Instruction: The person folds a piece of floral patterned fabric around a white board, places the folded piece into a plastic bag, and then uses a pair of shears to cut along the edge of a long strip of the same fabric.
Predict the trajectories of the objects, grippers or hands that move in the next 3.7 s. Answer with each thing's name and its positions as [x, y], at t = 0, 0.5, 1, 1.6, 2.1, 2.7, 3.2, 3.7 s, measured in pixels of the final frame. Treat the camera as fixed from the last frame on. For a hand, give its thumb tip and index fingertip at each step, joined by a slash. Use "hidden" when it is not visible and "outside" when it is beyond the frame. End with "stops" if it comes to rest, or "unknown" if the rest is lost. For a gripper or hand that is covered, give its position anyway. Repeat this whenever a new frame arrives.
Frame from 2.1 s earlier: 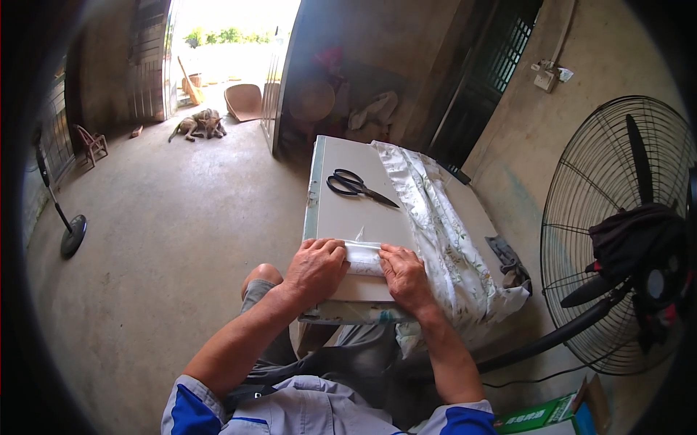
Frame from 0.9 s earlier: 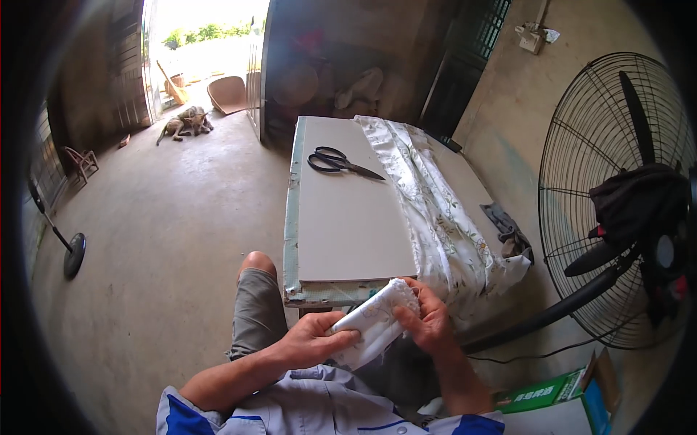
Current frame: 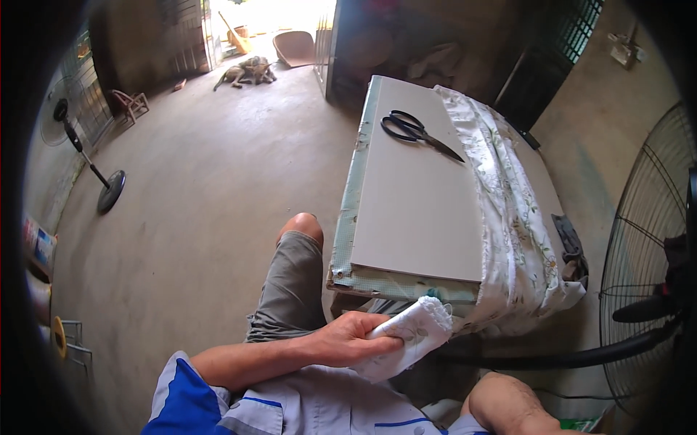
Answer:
folded white floral fabric piece: [408, 337] [408, 339] [416, 349] [412, 369] [449, 352] outside hidden hidden
left hand: [399, 345]/[405, 340] [398, 345]/[401, 347] [405, 360]/[405, 357] [396, 374]/[400, 373] [432, 361]/[444, 354] [427, 409]/[432, 404] [403, 401]/[409, 394] [398, 402]/[406, 393]

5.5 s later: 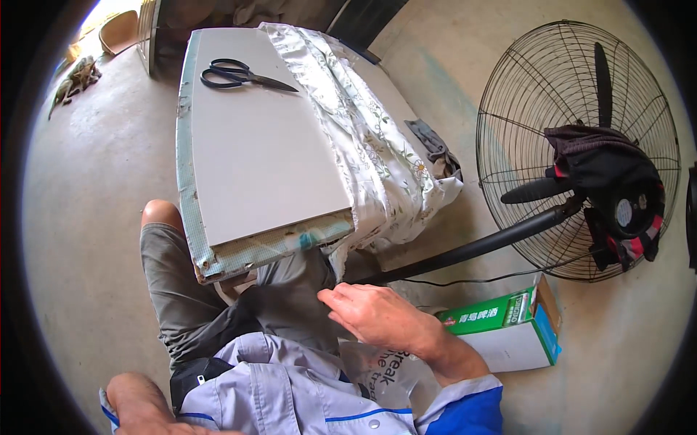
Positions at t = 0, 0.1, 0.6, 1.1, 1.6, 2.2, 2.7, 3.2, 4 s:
long floral fabric strip: hidden hidden hidden hidden hidden hidden hidden [360, 133] [308, 116]
pile of floral fabric: [368, 136] [368, 136] [368, 136] [368, 136] [350, 127] [368, 130] [364, 129] [373, 122] [388, 124]
right hand: [336, 317]/[335, 304] [330, 313]/[324, 296] [333, 291]/[327, 268] [368, 180]/[377, 161] [362, 181]/[363, 174] [435, 132]/[430, 137] [414, 146]/[427, 131] [375, 131]/[389, 121] [323, 107]/[313, 101]

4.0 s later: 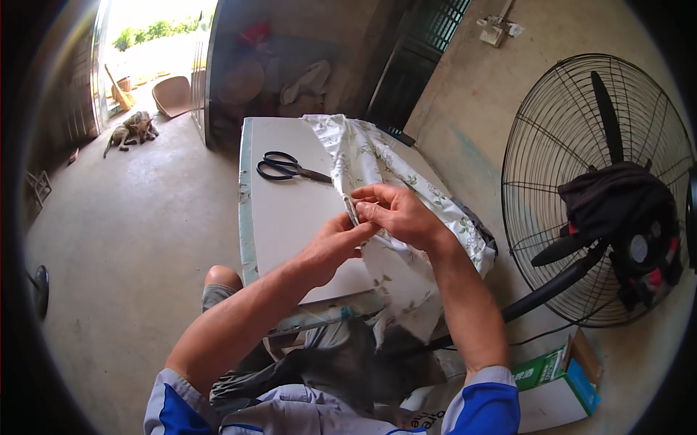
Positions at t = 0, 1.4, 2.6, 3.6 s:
long floral fabric strip: [354, 210] [375, 215] [336, 218] [281, 193]
left hand: [378, 227]/[376, 220] [362, 216]/[367, 223] [343, 164]/[337, 160] [256, 122]/[244, 121]
right hand: [365, 203]/[358, 197] [385, 296]/[380, 262] [323, 406]/[294, 386] [325, 307]/[320, 271]

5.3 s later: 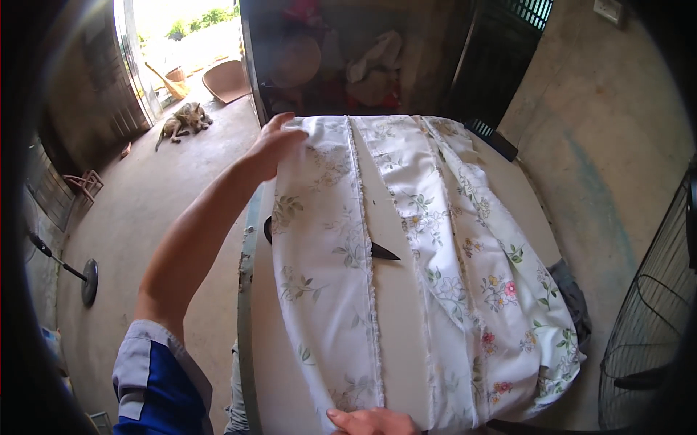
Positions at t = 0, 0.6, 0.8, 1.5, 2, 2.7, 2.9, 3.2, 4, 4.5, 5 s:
black shears: [381, 252] [381, 252] [381, 252] [380, 239] [382, 264] [375, 226] [354, 235] [333, 263] stops
long floral fabric strip: [325, 256] [316, 303] [313, 309] [308, 305] [304, 306] [317, 310] [326, 314] [328, 307] [327, 272] [324, 278] [322, 280]
left hand: [303, 132]/[300, 120] [288, 300]/[296, 283] [296, 359]/[307, 342] [293, 401]/[302, 383] [294, 398]/[311, 382] [309, 418]/[327, 401] [323, 431]/[342, 417] outside [287, 136]/[285, 132] [292, 137]/[291, 135] [298, 126]/[291, 130]
right hand: [339, 431]/[332, 417] outside/[316, 420] [368, 390]/[388, 353] [393, 244]/[398, 221] [411, 296]/[420, 298] [430, 259]/[425, 268] [396, 265]/[403, 267] [324, 310]/[323, 298] [304, 336]/[298, 325] [298, 346]/[292, 329] [297, 350]/[289, 333]

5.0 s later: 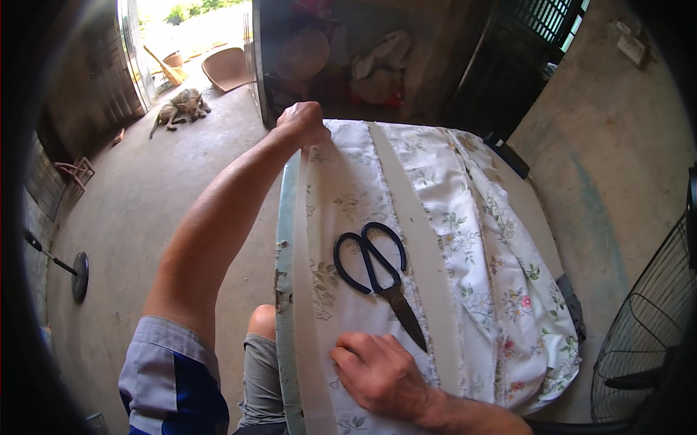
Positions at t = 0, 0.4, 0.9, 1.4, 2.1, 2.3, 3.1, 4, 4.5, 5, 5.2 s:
black shears: [384, 285] [384, 285] [384, 285] [384, 285] [384, 285] [384, 285] [384, 285] [384, 285] [361, 229] [358, 180] [359, 181]
long floral fabric strip: [357, 294] [353, 292] [352, 292] [354, 292] [351, 291] [350, 292] [357, 306] [365, 331] [366, 326] [371, 288] [371, 281]
left hand: [323, 128]/[314, 131] [310, 115]/[308, 119] [333, 108]/[336, 103] [321, 107]/[321, 94] [310, 95]/[316, 80] [292, 105]/[293, 94] [307, 175]/[308, 153] [338, 311]/[332, 264] [357, 314]/[343, 248] [354, 263]/[345, 205] [362, 378]/[362, 320]
right hand: [341, 367]/[336, 352] [341, 370]/[334, 355] [346, 373]/[341, 364] [346, 374]/[343, 363] [338, 374]/[336, 365] [341, 377]/[338, 369] [338, 365]/[334, 356] [419, 360]/[420, 340] [361, 279]/[363, 237] [354, 215]/[360, 181] [353, 216]/[361, 184]

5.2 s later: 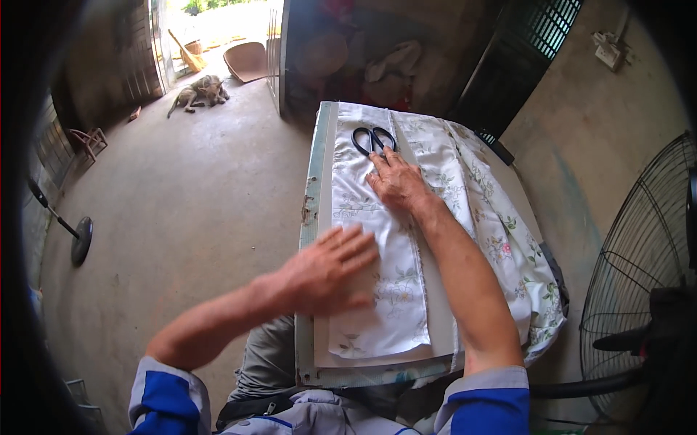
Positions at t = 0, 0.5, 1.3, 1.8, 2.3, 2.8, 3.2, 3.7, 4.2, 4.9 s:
black shears: [376, 147] [382, 164] stops
long floral fabric strip: [378, 234] [375, 239] [372, 248] [374, 256] [376, 255] [373, 252] [375, 248] [373, 245] stops
left hand: [368, 302]/[371, 251] [362, 386]/[379, 335] [359, 373]/[369, 341] [357, 363]/[357, 328] [353, 356]/[358, 336] [348, 340]/[349, 333] [337, 315]/[334, 300] [337, 306]/[332, 278] [341, 302]/[334, 270] [345, 303]/[332, 280]
right hand: [368, 176]/[375, 154] [350, 245]/[348, 216] [408, 343]/[410, 316] [406, 350]/[411, 333] [415, 341]/[417, 338] [421, 329]/[422, 323] [423, 313]/[426, 303] [418, 295]/[430, 278] [418, 292]/[434, 279] [419, 293]/[429, 289]

